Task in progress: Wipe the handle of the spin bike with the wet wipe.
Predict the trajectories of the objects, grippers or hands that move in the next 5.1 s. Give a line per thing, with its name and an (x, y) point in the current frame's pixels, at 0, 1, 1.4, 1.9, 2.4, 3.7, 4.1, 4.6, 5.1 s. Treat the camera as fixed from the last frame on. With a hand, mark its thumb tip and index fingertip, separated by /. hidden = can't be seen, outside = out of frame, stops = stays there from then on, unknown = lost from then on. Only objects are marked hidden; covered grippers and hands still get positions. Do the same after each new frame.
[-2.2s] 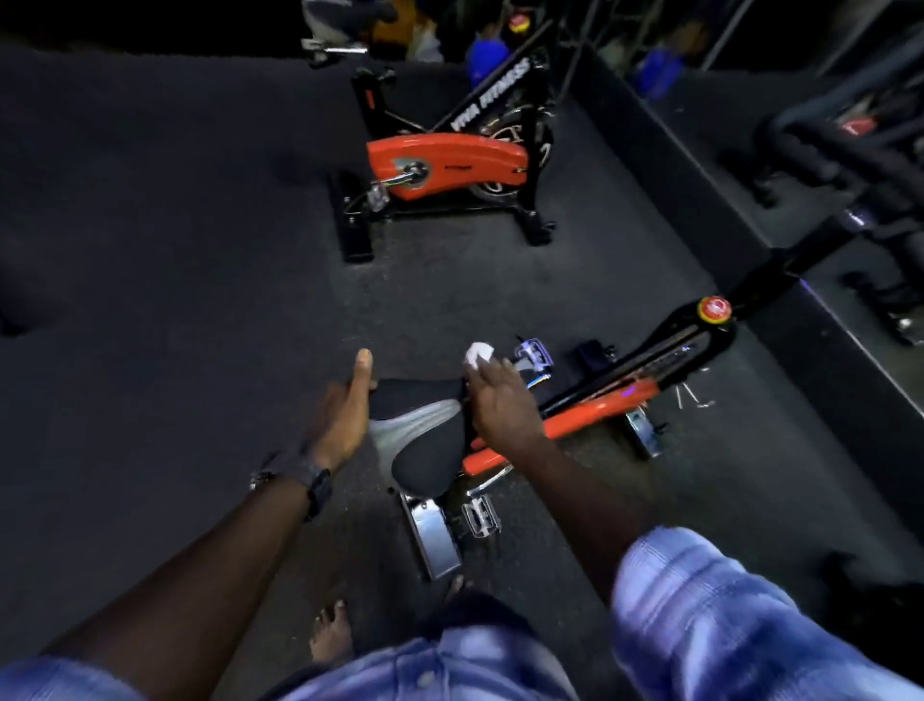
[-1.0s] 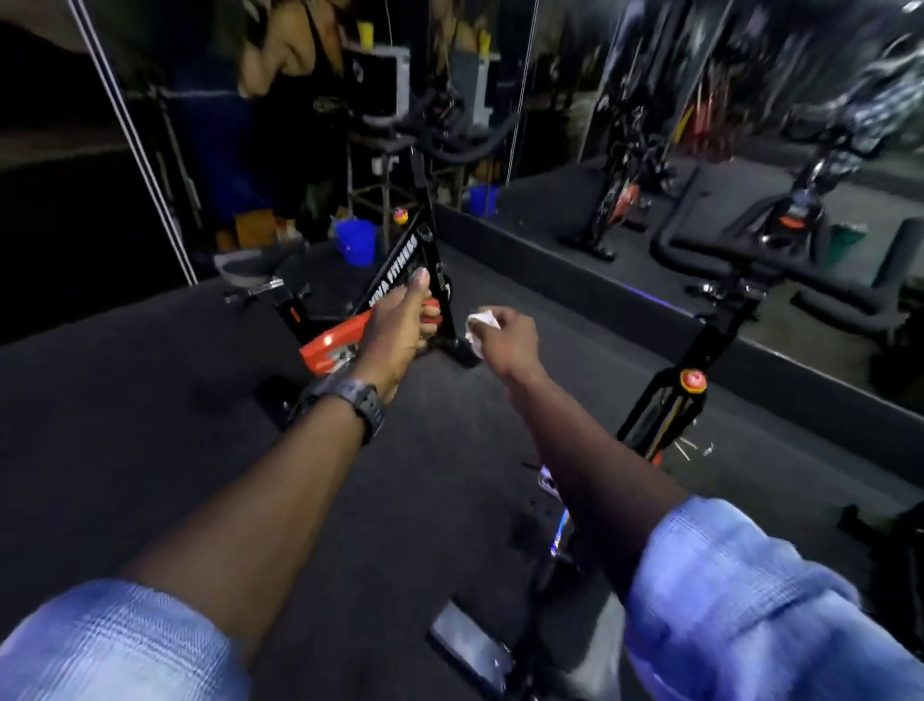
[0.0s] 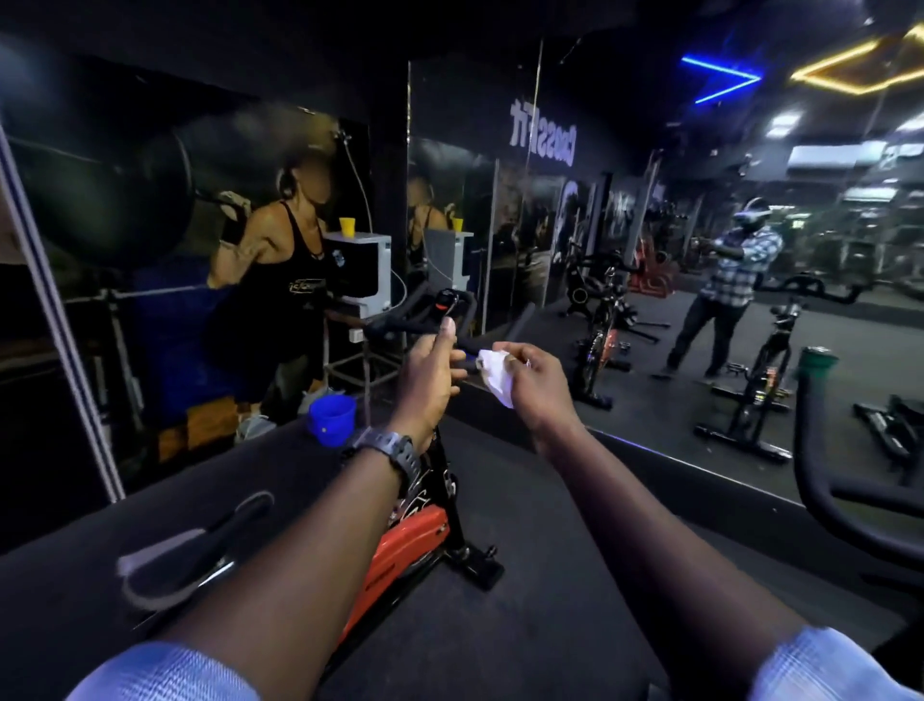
white wet wipe: (495, 376) (488, 332) (493, 346) (496, 352) (498, 343) (472, 355) (470, 355) (440, 349) (427, 353)
left hand: (446, 320)/(462, 343) (469, 295)/(475, 308) (481, 308)/(488, 319) (487, 350)/(487, 343) (482, 347)/(484, 348) (462, 306)/(475, 325) (462, 309)/(472, 331) (444, 301)/(462, 323) (433, 298)/(449, 323)
right hand: (501, 357)/(488, 353) (491, 325)/(492, 315) (500, 347)/(500, 339) (497, 344)/(500, 346) (512, 330)/(516, 337) (480, 359)/(486, 347) (485, 361)/(483, 353) (441, 358)/(449, 353) (426, 362)/(441, 359)

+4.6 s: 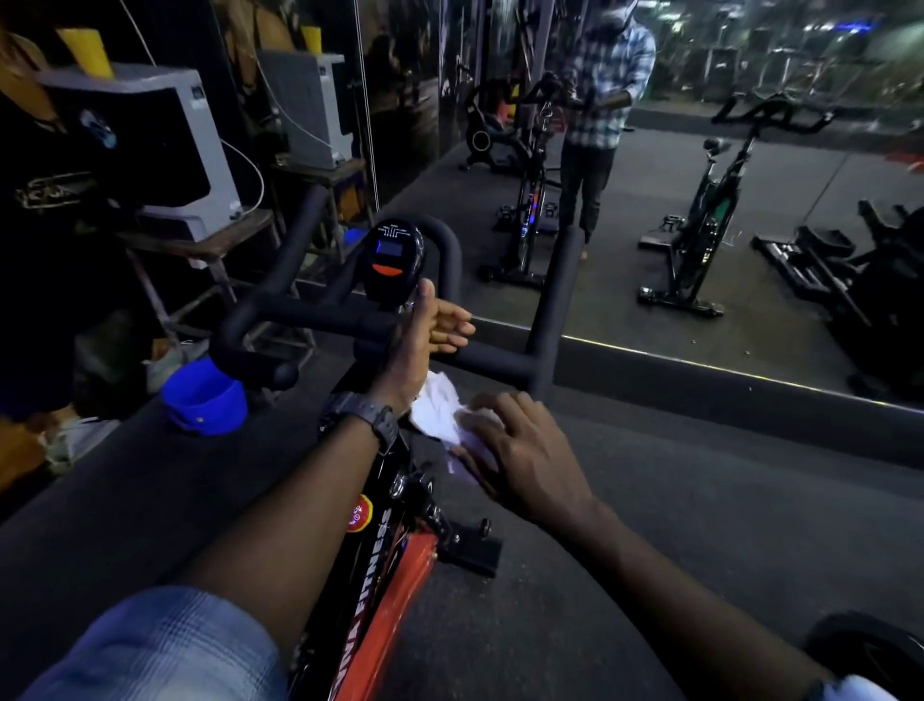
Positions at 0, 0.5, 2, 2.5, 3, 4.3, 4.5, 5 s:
white wet wipe: (442, 412) (401, 407) (397, 420) (387, 418) (403, 421) (597, 298) (547, 339) (542, 320)
left hand: (423, 282)/(470, 321) (394, 284)/(440, 328) (387, 300)/(451, 342) (367, 284)/(437, 324) (397, 293)/(451, 338) (533, 281)/(539, 297) (541, 282)/(533, 286) (531, 278)/(518, 280)
right hand: (455, 442)/(465, 414) (406, 434)/(438, 415) (385, 432)/(406, 383) (395, 435)/(380, 385) (398, 434)/(409, 390) (631, 282)/(635, 261) (537, 381)/(524, 348) (537, 342)/(520, 334)

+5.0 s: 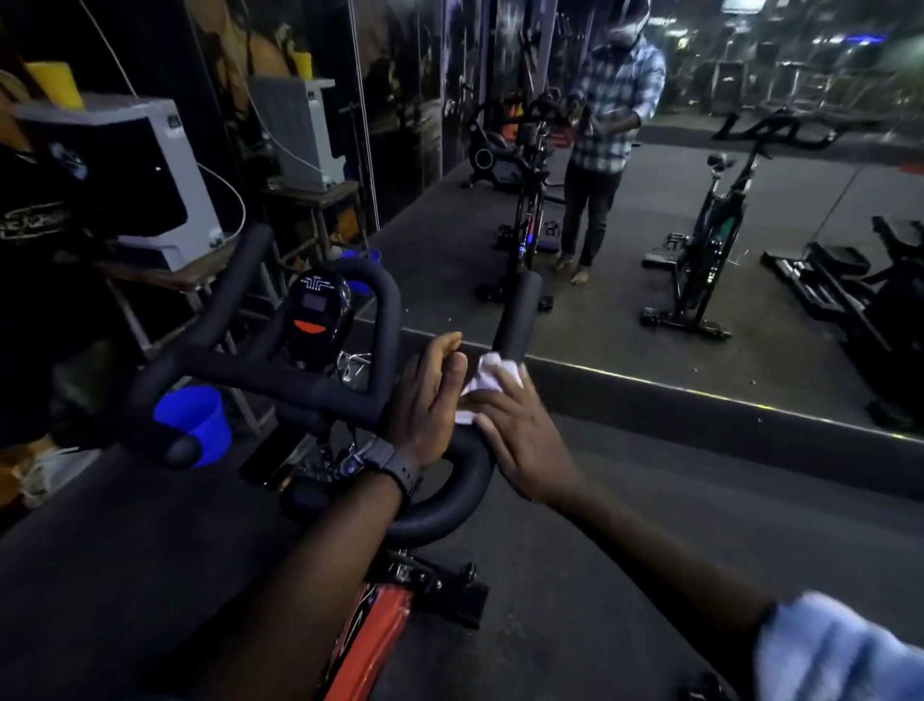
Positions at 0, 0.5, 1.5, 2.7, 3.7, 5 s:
white wet wipe: (487, 383) (499, 361) (527, 336) (517, 386) (476, 417) (397, 439)
left hand: (457, 346)/(460, 337) (483, 323)/(472, 306) (511, 340)/(491, 328) (493, 337)/(487, 335) (467, 327)/(463, 323) (346, 340)/(393, 364)
right hand: (478, 410)/(463, 398) (486, 398)/(474, 366) (535, 285)/(502, 283) (517, 378)/(483, 390) (474, 414)/(457, 390) (401, 428)/(399, 429)

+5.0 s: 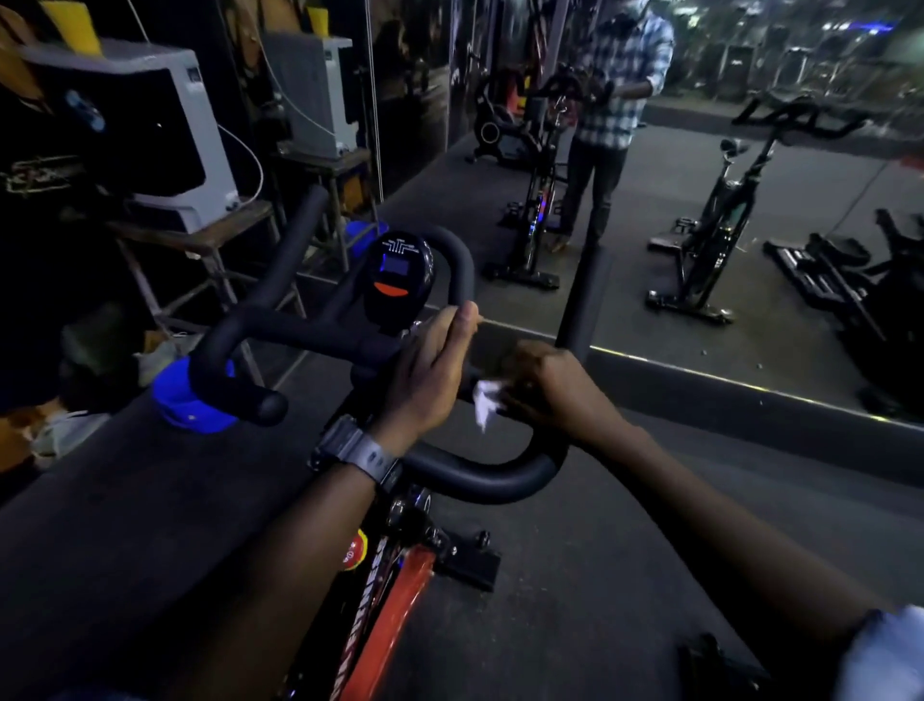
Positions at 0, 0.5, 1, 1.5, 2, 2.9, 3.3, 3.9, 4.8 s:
white wet wipe: (485, 402) (447, 387) (446, 347) (445, 308) (440, 340) (448, 264) (410, 226) (370, 269) (306, 340)
left hand: (459, 301)/(487, 328) (417, 300)/(446, 311) (398, 306)/(425, 317) (429, 315)/(454, 322) (441, 233)/(439, 230) (402, 240)/(403, 231) (375, 241)/(382, 240) (292, 192)/(339, 215) (292, 219)/(352, 253)
right hand: (490, 391)/(485, 393) (454, 385)/(447, 373) (403, 355)/(395, 344) (448, 320)/(447, 316) (451, 350)/(442, 343) (464, 283)/(445, 266) (429, 226)/(422, 213) (319, 245)/(323, 241) (331, 349)/(334, 356)

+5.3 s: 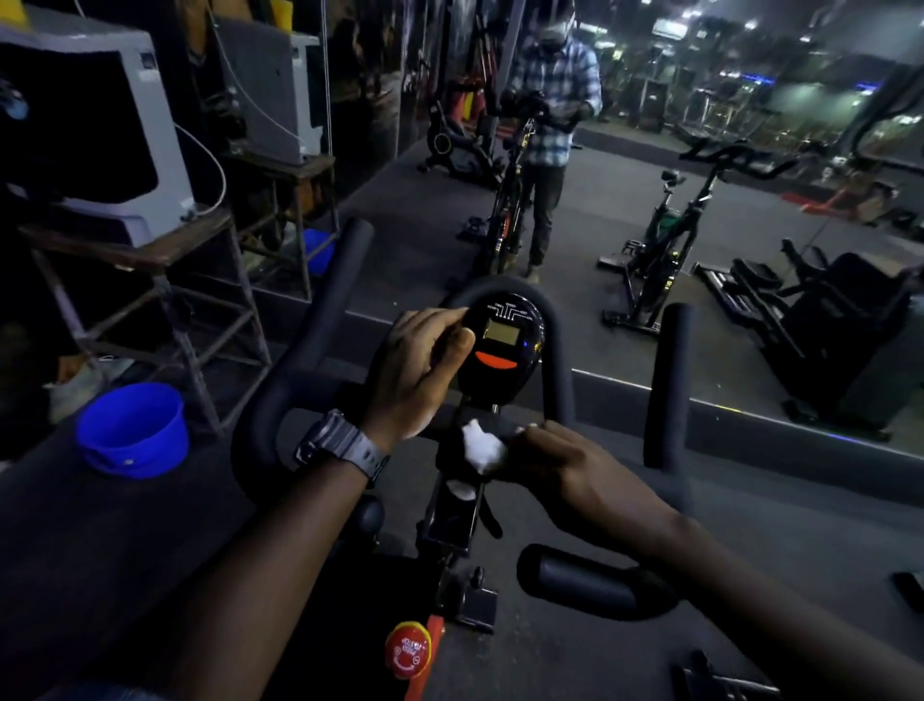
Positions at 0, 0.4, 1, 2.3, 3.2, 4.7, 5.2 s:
white wet wipe: (481, 447) (460, 473) (507, 441) hidden (537, 368) hidden hidden
left hand: (466, 322)/(467, 313) (471, 325)/(464, 310) (468, 330)/(462, 309) (482, 290)/(497, 290) (530, 292)/(524, 289) unknown
right hand: (518, 467)/(490, 460) (490, 496)/(464, 468) (536, 456)/(515, 440) (546, 290)/(479, 332) (561, 305)/(516, 338) unknown

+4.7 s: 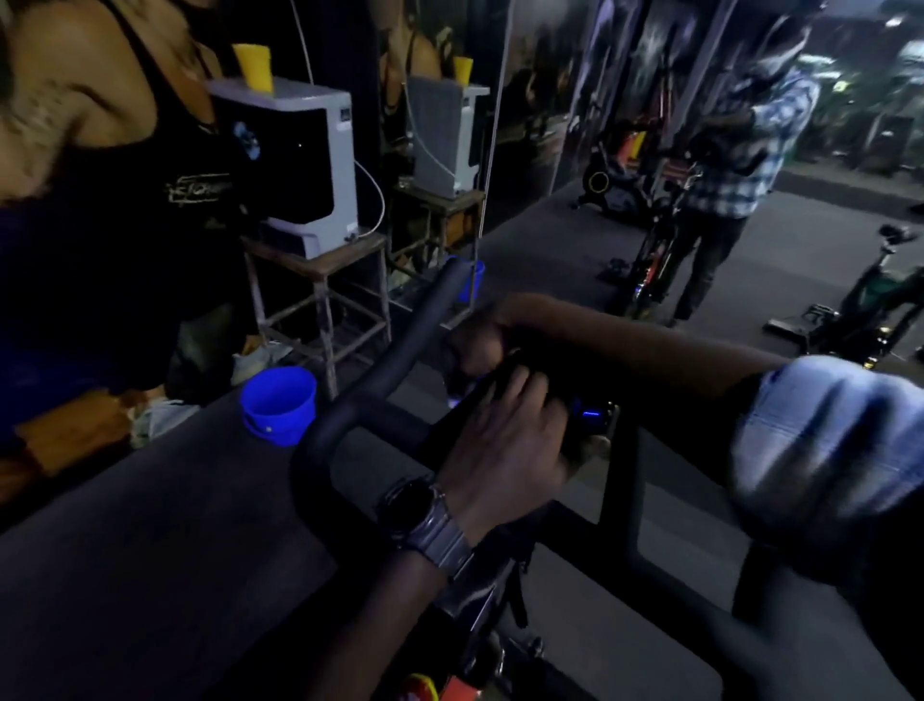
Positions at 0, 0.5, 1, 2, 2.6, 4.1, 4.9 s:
white wet wipe: hidden hidden hidden (346, 382) (341, 377) (353, 522) (338, 460)

